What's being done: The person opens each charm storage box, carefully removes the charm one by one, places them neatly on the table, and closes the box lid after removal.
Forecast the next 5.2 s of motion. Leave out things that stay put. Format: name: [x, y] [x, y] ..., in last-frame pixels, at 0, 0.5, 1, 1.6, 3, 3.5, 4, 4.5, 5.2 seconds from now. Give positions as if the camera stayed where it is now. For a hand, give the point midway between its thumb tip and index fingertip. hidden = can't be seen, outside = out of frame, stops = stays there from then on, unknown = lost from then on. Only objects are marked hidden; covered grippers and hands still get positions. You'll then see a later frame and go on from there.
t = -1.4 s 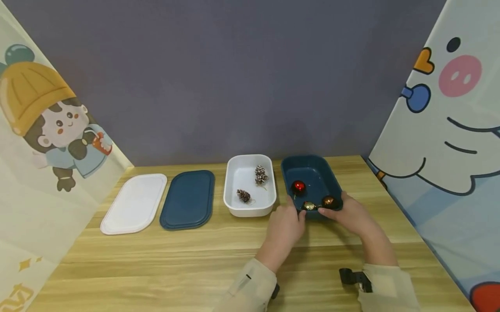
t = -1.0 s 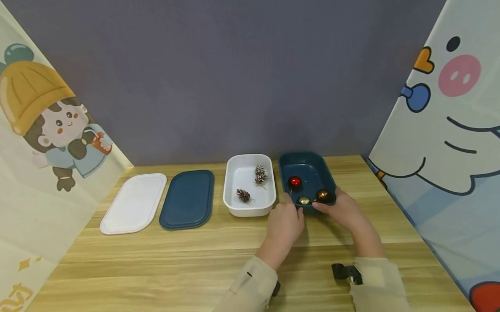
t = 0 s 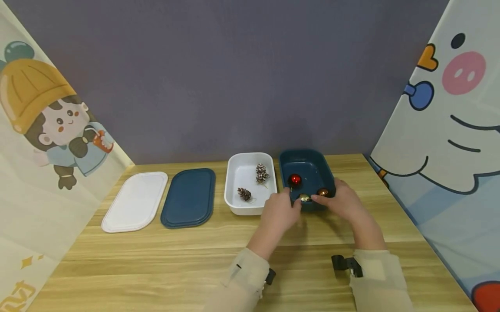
pine cone charm: [245, 194] [245, 194] [245, 194] [245, 194] [245, 189] [246, 177] [251, 180] [252, 200] [248, 220]
left hand: [296, 195] [273, 177] [247, 185] [236, 194] stops
right hand: [324, 187] [313, 170] [285, 165] [250, 179] [245, 194] [244, 179] [248, 179] [247, 201] [245, 224]

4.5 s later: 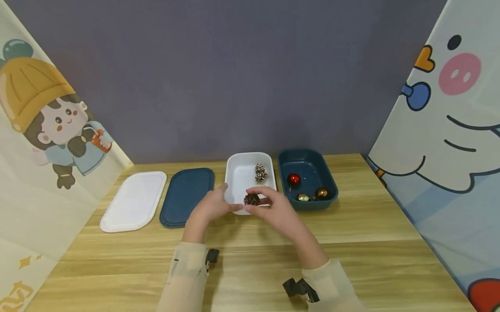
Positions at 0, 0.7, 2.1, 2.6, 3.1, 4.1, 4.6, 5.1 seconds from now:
pine cone charm: [252, 199] [248, 219] [244, 235] stops
right hand: [247, 200] [244, 223] [242, 242] [241, 240] [241, 238] [241, 236] [242, 233] [252, 211]

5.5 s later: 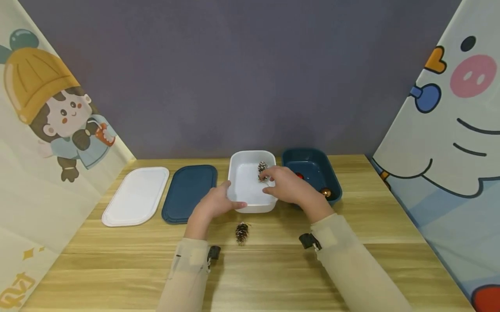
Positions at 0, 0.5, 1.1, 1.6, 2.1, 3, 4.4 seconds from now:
pine cone charm: [264, 176] [264, 176] [263, 176] [261, 179] [261, 172] [260, 164] [274, 200]
right hand: [263, 186] [263, 171] [263, 178] [263, 182] [262, 174] [260, 166] [275, 194]

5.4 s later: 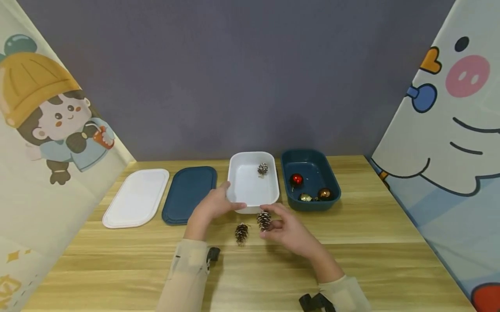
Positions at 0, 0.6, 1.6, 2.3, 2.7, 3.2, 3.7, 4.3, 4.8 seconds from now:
pine cone charm: [264, 220] [266, 228] [273, 229] stops
right hand: [262, 223] [266, 232] [272, 234] [275, 236] [274, 236] [274, 237] [280, 228] [283, 188] [266, 166]

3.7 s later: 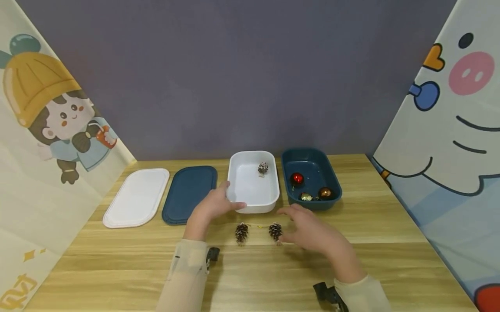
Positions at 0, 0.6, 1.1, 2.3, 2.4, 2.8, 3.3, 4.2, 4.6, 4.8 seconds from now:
pine cone charm: [263, 167] [263, 167] [263, 167] hidden hidden [251, 185] [248, 185] [246, 176] [250, 169] [249, 165]
right hand: [280, 228] [283, 188] [266, 166] [256, 174] [257, 175] [253, 183] [247, 186] [245, 180] [246, 172] [245, 169]

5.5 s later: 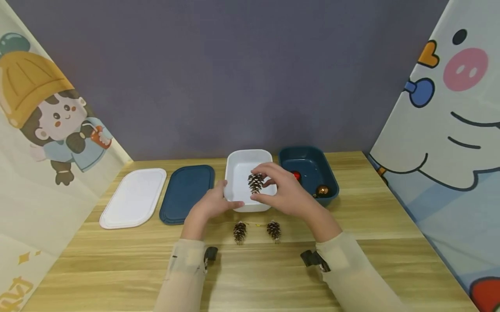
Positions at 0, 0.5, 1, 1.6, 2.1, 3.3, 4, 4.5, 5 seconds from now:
pine cone charm: [256, 182] [273, 198] [296, 202] [317, 216] [317, 222] [309, 227] stops
right hand: [253, 187] [270, 202] [293, 206] [315, 219] [315, 227] [307, 232] stops

